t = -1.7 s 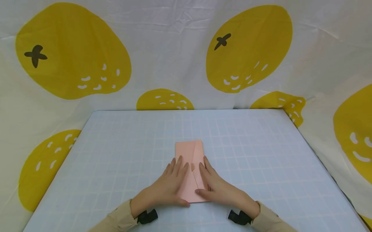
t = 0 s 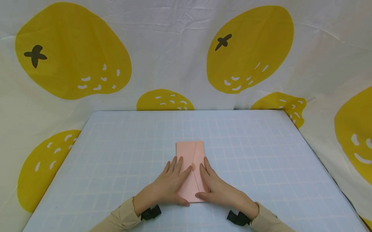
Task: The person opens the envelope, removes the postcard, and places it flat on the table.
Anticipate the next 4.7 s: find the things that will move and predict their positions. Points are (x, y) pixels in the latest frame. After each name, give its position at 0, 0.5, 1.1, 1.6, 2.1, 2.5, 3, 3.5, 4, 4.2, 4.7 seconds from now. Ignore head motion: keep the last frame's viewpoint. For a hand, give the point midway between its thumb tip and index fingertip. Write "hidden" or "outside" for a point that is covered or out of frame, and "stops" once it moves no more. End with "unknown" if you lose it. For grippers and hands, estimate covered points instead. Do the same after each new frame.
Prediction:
right hand: (198, 180) (198, 180) (200, 180) (209, 173) (213, 166) (212, 167) (209, 170) (208, 170) stops

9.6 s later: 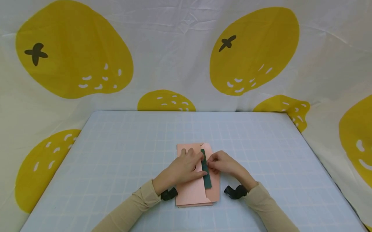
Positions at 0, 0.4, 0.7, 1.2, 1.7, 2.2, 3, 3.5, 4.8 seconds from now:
dark green postcard with white text: (206, 169) (209, 169) (210, 169) (213, 169) (218, 168) (225, 168) (236, 168) stops
left hand: (204, 169) (204, 169) (205, 170) (205, 171) (205, 171) (205, 171) (204, 173) (202, 172) (199, 190)
right hand: (208, 167) (212, 168) (214, 168) (222, 167) (229, 167) (236, 168) (248, 167) (249, 165) (223, 184)

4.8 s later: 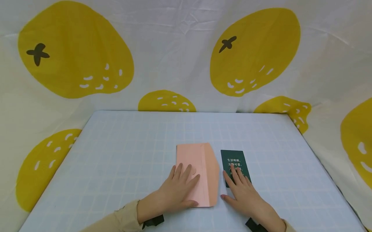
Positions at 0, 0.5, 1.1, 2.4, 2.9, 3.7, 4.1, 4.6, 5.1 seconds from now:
pink envelope: (197, 174) (199, 173) (206, 173) (230, 158) (230, 157) (233, 154) (238, 150) (244, 143) (247, 140)
dark green postcard with white text: (236, 168) (240, 163) (254, 159) (270, 146) (271, 143) (274, 142) (278, 140) (281, 135) (281, 135)
left hand: (198, 191) (201, 189) (210, 189) (235, 171) (230, 184) (232, 183) (236, 177) (242, 167) (244, 169)
right hand: (222, 185) (227, 180) (240, 174) (262, 157) (266, 159) (268, 161) (274, 156) (277, 150) (279, 150)

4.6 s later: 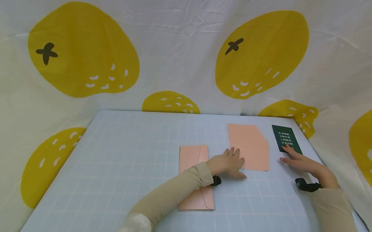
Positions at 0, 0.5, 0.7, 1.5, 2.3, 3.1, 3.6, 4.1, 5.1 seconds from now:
pink envelope: (249, 146) (252, 143) (252, 143) (256, 141) stops
left hand: (246, 170) (248, 173) (249, 178) (256, 177) (257, 175) (256, 174) (254, 173) (229, 159) (193, 166)
right hand: (282, 154) (284, 155) (284, 157) (288, 153) (289, 153) (291, 154) (290, 152) (279, 140) (213, 161)

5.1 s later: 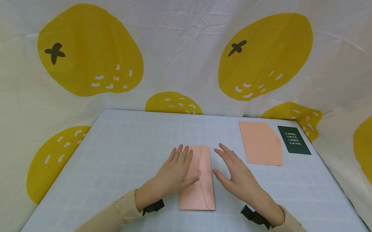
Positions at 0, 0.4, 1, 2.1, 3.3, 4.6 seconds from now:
left hand: (194, 166) (196, 182) (195, 184) unknown
right hand: (214, 162) (204, 178) (202, 185) unknown

